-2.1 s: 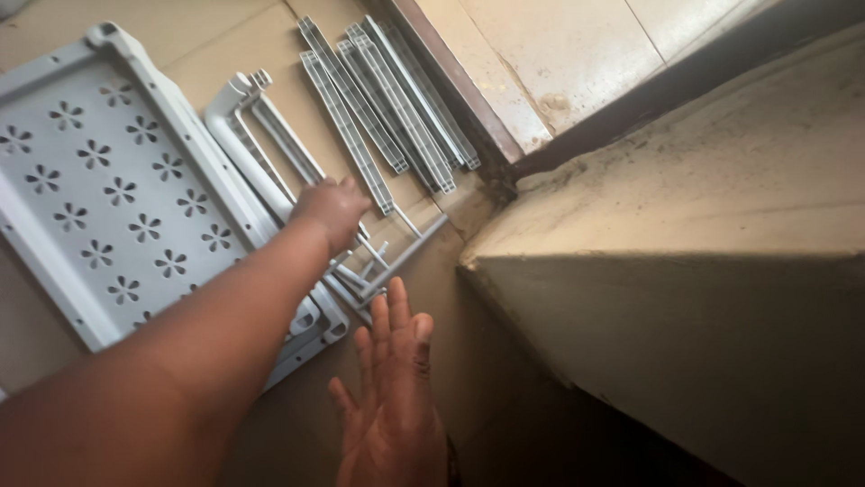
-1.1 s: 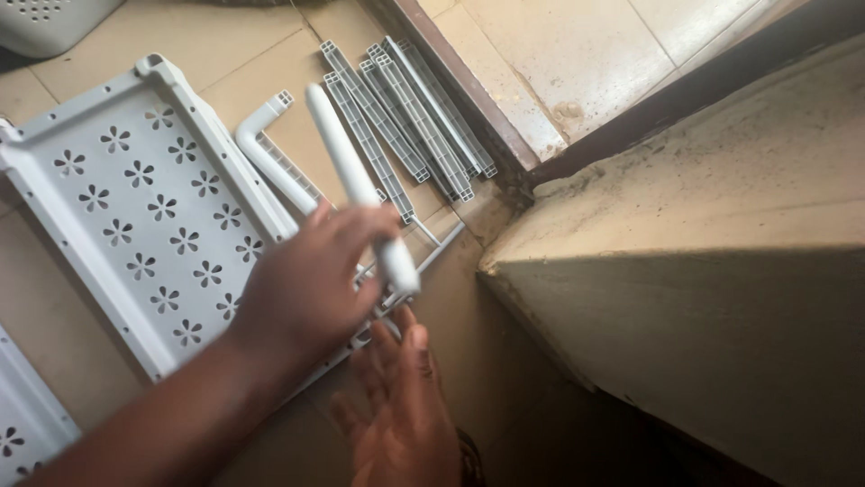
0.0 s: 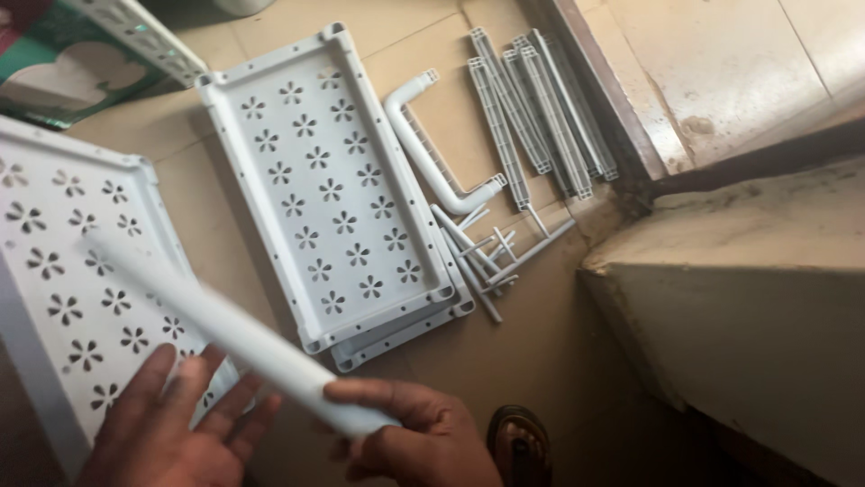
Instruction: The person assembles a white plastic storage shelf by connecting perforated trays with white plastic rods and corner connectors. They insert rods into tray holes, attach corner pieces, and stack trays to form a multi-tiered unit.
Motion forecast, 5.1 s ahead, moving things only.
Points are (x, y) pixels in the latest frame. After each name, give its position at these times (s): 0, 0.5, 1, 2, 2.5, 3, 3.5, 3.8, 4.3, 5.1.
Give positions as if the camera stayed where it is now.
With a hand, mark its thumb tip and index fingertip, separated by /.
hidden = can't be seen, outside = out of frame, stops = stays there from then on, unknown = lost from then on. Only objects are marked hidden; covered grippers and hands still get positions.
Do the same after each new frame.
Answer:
white plastic rod: (250, 341) (231, 430) (265, 458) (333, 422) (315, 420) (306, 410) (316, 410) (313, 410) (322, 405) (300, 414)
partly assembled white shelf with perforated tray and legs: (95, 277) (95, 277) (95, 277) (141, 291) (128, 302) (121, 306) (123, 309) (114, 307) (101, 310) (72, 315)
left hand: (186, 354)/(177, 348) (120, 415)/(109, 402) (65, 420)/(101, 399) (150, 484)/(98, 473) (151, 484)/outside (140, 485)/(103, 481) (145, 480)/(101, 482) (145, 481)/(106, 484) (153, 482)/outside outside/(142, 479)
right hand: (364, 445)/(336, 395) (331, 477)/(323, 432) outside/(283, 466) (263, 451)/(249, 429) (224, 460)/(241, 436) (225, 460)/(225, 435) (198, 480)/(214, 443) (185, 484)/(205, 448) (199, 483)/(212, 449) (298, 315)/(306, 301)

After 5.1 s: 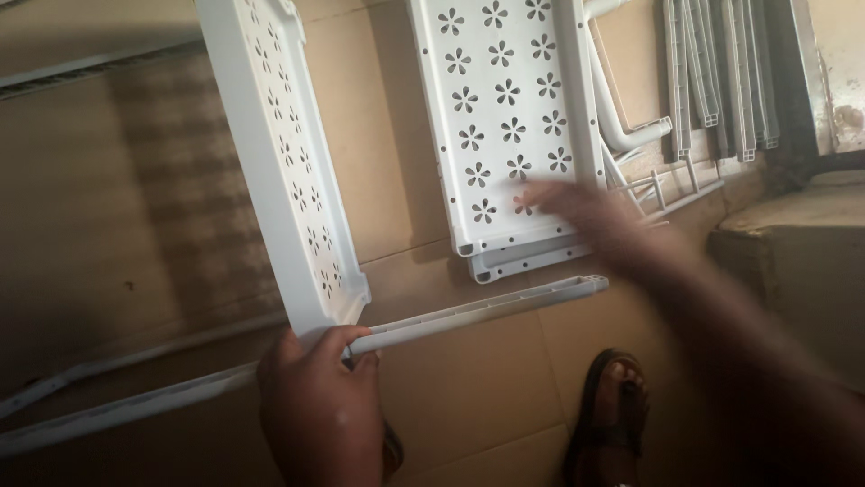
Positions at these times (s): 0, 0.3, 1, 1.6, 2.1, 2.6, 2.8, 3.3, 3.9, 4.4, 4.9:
white plastic rod: (476, 313) (472, 308) (436, 290) (484, 299) (505, 330) (513, 329) (535, 328) (539, 378) (573, 362) stops
white plastic rod: (677, 78) (677, 78) (677, 78) (677, 78) (677, 78) (677, 78) (677, 78) (677, 78) (677, 78) (689, 62) (666, 98)
partly assembled white shelf with perforated tray and legs: (281, 169) (278, 151) (211, 121) (274, 165) (291, 168) (300, 155) (299, 166) (344, 176) (363, 115) stops
left hand: (372, 357)/(360, 335) (359, 357)/(343, 340) (342, 346)/(325, 329) (357, 337)/(281, 306) (374, 353)/(331, 340) (373, 347)/(336, 326) (383, 366)/(328, 337) (366, 291)/(321, 263) (317, 203)/(357, 179) (373, 166)/(418, 160) (368, 180)/(412, 173)
right hand: (528, 205)/(511, 199) (560, 185)/(530, 200) (562, 154)/(488, 188) (554, 194)/(549, 237) (559, 263)/(569, 284) (292, 150)/(328, 155) (230, 145)/(288, 133) (285, 154)/(349, 152) (554, 84)/(549, 100) (667, 125)/(679, 97) (650, 149)/(664, 145)

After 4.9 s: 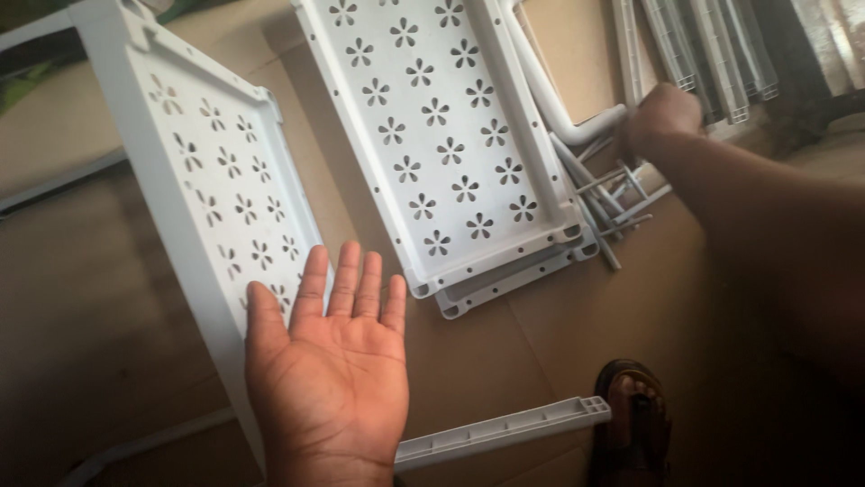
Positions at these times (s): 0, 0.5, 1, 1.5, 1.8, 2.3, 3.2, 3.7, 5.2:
white plastic rod: (500, 433) (500, 433) (500, 433) (500, 433) (500, 433) (448, 463) hidden hidden hidden
white plastic rod: (631, 88) (569, 90) (458, 127) (213, 261) (185, 191) (185, 178) (160, 291) (171, 309) (169, 334)
partly assembled white shelf with perforated tray and legs: (216, 223) (216, 223) (216, 223) (216, 223) (216, 223) (226, 241) (190, 274) (163, 291) (228, 303)
left hand: (250, 287)/(327, 249) (258, 289)/(335, 254) (298, 279)/(324, 248) (254, 268)/(270, 253) (240, 275)/(255, 250) (164, 301)/(190, 274) (113, 310)/(144, 281) (111, 289)/(123, 268) (217, 291)/(178, 262)
right hand: (626, 144)/(642, 136) (557, 122)/(579, 101) (498, 180)/(493, 169) (388, 310)/(351, 288) (245, 228)/(239, 188) (195, 171)/(229, 179) (183, 301)/(213, 292) (196, 311)/(220, 320) (220, 329)/(227, 327)

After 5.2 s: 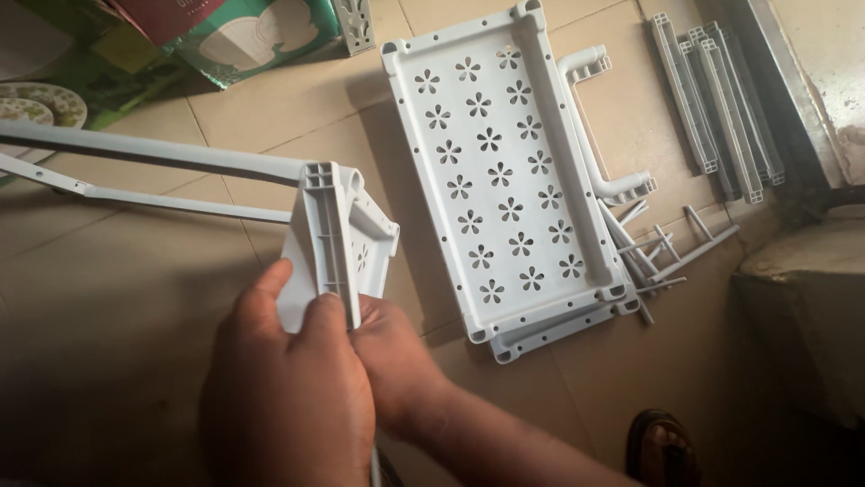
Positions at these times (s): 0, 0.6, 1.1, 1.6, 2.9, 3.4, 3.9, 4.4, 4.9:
white plastic rod: (345, 325) (456, 319) (536, 289) (543, 271) (508, 264) (513, 249) (511, 242) (514, 233) (515, 206)
partly assembled white shelf with perforated tray and legs: (331, 311) (396, 343) (430, 380) (398, 403) (359, 405) (373, 406) (368, 393) (381, 405) (367, 376)
left hand: (319, 300)/(274, 274) (399, 313)/(348, 300) (429, 229)/(378, 165) (421, 221)/(410, 203) (300, 162)/(320, 193) (345, 183)/(348, 197) (347, 174)/(348, 189) (393, 227)/(310, 222) (421, 218)/(394, 205)
right hand: (306, 337)/(305, 337) (410, 322)/(404, 311) (509, 236)/(488, 258) (503, 245)/(491, 259) (471, 261)/(472, 265) (461, 249)/(494, 260) (465, 240)/(495, 252) (447, 230)/(471, 239) (446, 183)/(470, 210)

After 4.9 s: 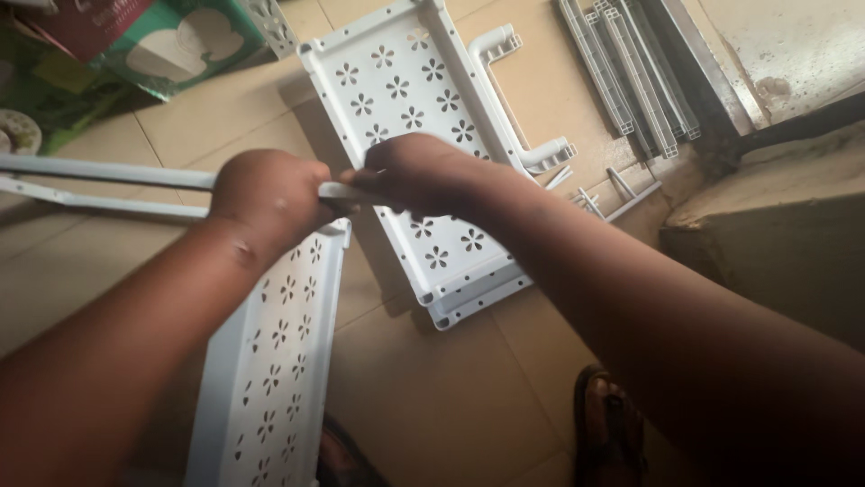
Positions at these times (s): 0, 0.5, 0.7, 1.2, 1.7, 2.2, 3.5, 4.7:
white plastic rod: (426, 193) (421, 191) (401, 200) (398, 203) (379, 189) (366, 192) (300, 183) (224, 366)
partly assembled white shelf with perforated tray and legs: (270, 345) (270, 343) (253, 353) (269, 349) (254, 346) (238, 356) (207, 304) (62, 307)
left hand: (342, 212)/(316, 203) (317, 208)/(304, 202) (312, 222)/(294, 211) (262, 164)/(226, 201) (236, 153)/(202, 191) (240, 188)/(231, 214) (26, 229)/(57, 214) outside
right hand: (353, 177)/(385, 201) (554, 64)/(518, 89) (498, 69)/(460, 116) (606, 92)/(540, 131) (496, 104)/(453, 150) (514, 216)/(461, 241) (415, 309)/(394, 241) (249, 441)/(238, 382)

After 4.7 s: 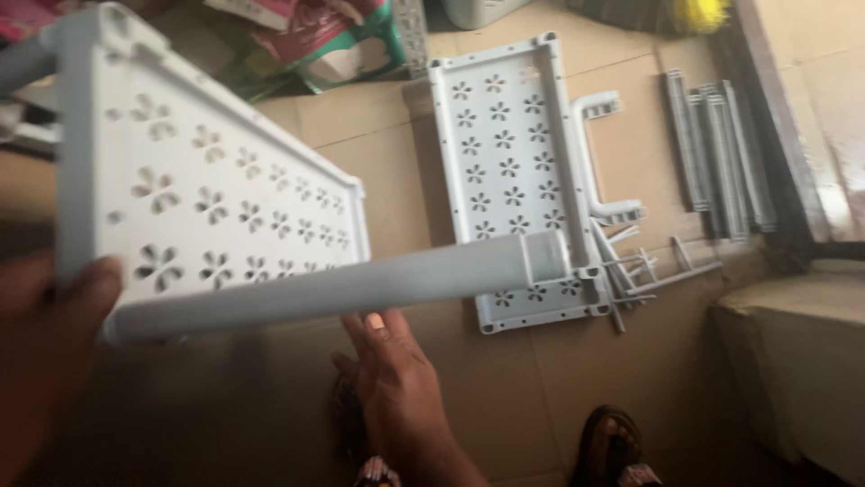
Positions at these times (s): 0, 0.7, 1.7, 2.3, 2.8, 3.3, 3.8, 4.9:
white plastic rod: (345, 288) (392, 315) (251, 348) (272, 326) (272, 326) (272, 326) hidden hidden
partly assembled white shelf with perforated tray and legs: (216, 216) (281, 225) (233, 241) (261, 245) stops
left hand: (129, 269)/(139, 283) (160, 292)/(144, 294) (106, 303)/outside (570, 242)/(551, 226) outside outside (745, 295)/(733, 272) (624, 258)/(637, 240)
right hand: (376, 331)/(365, 298) (231, 334)/(257, 309) (183, 240)/(197, 246) (607, 215)/(566, 203) outside outside (802, 263)/(765, 260) (676, 222)/(662, 223)

